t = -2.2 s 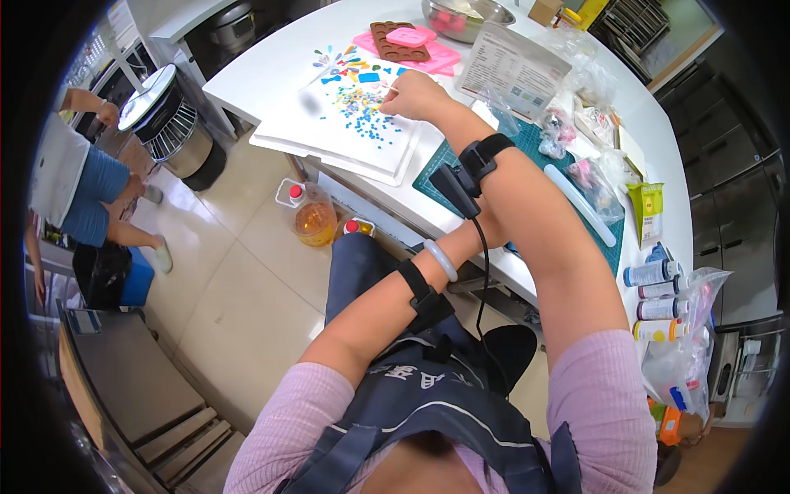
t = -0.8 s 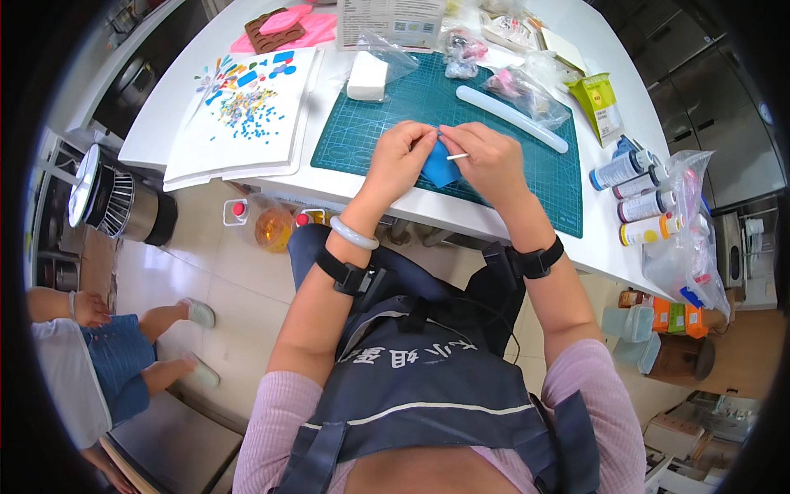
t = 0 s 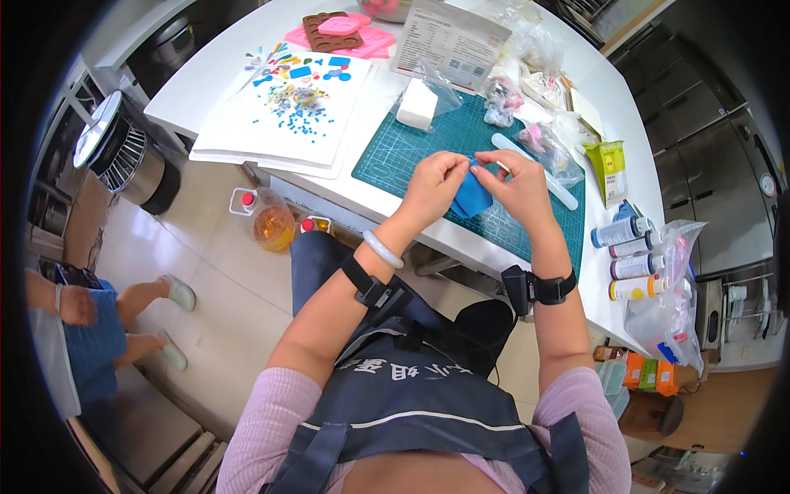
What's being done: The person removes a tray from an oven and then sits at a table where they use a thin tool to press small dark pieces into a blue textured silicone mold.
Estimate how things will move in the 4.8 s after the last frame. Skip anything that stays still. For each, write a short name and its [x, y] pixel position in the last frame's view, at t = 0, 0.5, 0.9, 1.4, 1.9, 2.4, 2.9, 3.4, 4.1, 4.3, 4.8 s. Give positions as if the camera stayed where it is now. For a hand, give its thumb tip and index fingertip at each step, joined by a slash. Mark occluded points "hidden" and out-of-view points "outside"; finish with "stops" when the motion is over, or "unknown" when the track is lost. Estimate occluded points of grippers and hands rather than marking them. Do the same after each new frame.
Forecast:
blue perforated fondant sheet: [470, 194] [473, 189] [464, 207] [469, 191] [484, 196] [512, 211] [511, 210] [494, 208] stops
thin white stick: [502, 167] [516, 147] [336, 83] [439, 71] [519, 202] [528, 211] [531, 209] [517, 206] [512, 209] stops
left hand: [466, 160]/[467, 161] [471, 162]/[471, 160] [462, 179]/[467, 161] [472, 167]/[466, 167] [483, 168]/[482, 162] [491, 227]/[499, 202] [478, 228]/[490, 207] [492, 235]/[497, 215] [486, 230]/[485, 220] stops
right hand: [475, 168]/[479, 154] [491, 135]/[491, 129] [332, 100]/[332, 99] [418, 84]/[415, 77] [514, 201]/[518, 190] [527, 202]/[533, 194] [529, 202]/[534, 191] [511, 198]/[516, 186] [501, 200]/[504, 185] stops

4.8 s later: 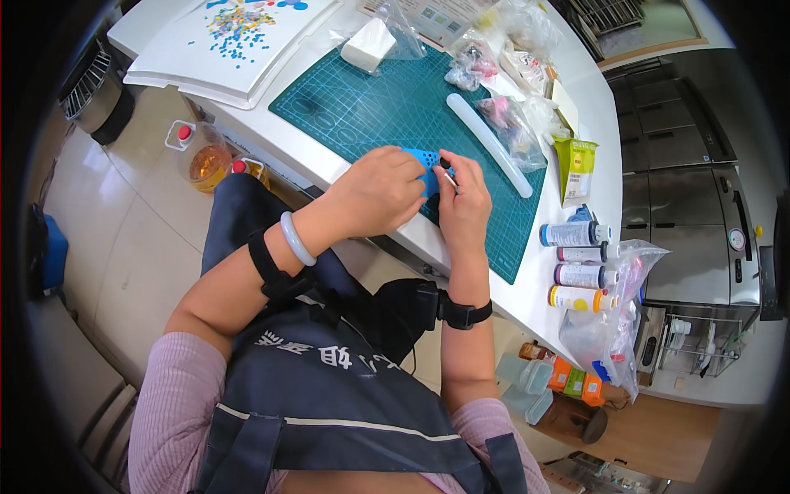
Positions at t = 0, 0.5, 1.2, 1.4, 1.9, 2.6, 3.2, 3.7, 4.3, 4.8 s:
thin white stick: [449, 178] [449, 173] [465, 174] [474, 176] [398, 61] [286, 35] [359, 90] [473, 185] [462, 189] [458, 188]
small metal piping tip cutter: [444, 163] [444, 161] [463, 168] [459, 163] [370, 106] [244, 49] [329, 55] [451, 168] [444, 169] [444, 166]
left hand: [413, 195]/[414, 185] [410, 197]/[413, 187] [418, 192]/[417, 183] [417, 171]/[423, 155] [318, 74]/[324, 54] [257, 43]/[256, 30] [315, 72]/[326, 46] [396, 171]/[405, 152] [393, 173]/[399, 157] [392, 174]/[399, 157]
right hand: [440, 166]/[443, 151] [435, 163]/[441, 154] [442, 157]/[455, 156] [440, 158]/[456, 150] [375, 41]/[357, 59] [268, 15]/[265, 38] [346, 51]/[349, 42] [453, 166]/[456, 159] [442, 172]/[447, 166] [439, 173]/[445, 169]

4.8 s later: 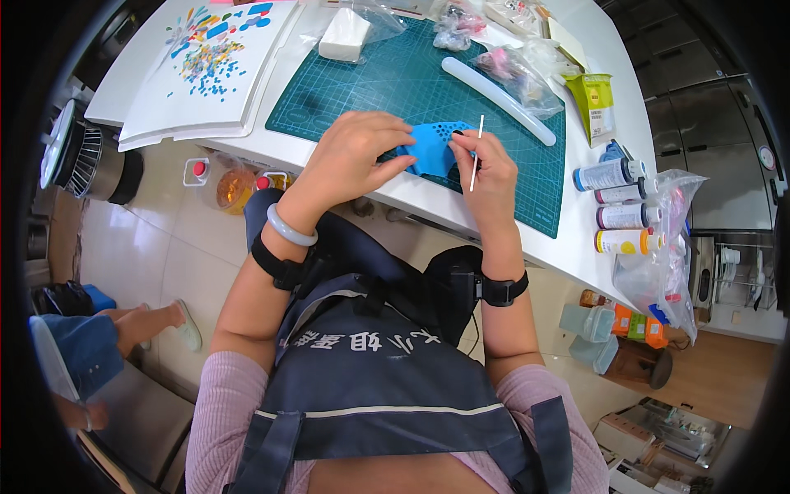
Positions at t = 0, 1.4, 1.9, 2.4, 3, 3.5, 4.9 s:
thin white stick: [476, 153] [312, 81] [276, 58] [285, 60] [484, 122] [486, 153] [489, 146]
small metal piping tip cutter: [457, 135] [279, 72] [226, 73] [225, 73] [455, 112] [467, 139] [460, 128]
left hand: [406, 156]/[408, 138] [283, 81]/[283, 53] [232, 73]/[223, 47] [229, 72]/[221, 39] [400, 139]/[403, 120] [401, 162]/[410, 143] [406, 147]/[412, 114]
right hand: [454, 143]/[458, 137] [274, 77]/[280, 67] [265, 18]/[235, 62] [257, 27]/[248, 50] [455, 111]/[461, 93] [462, 144]/[465, 127] [447, 132]/[463, 114]

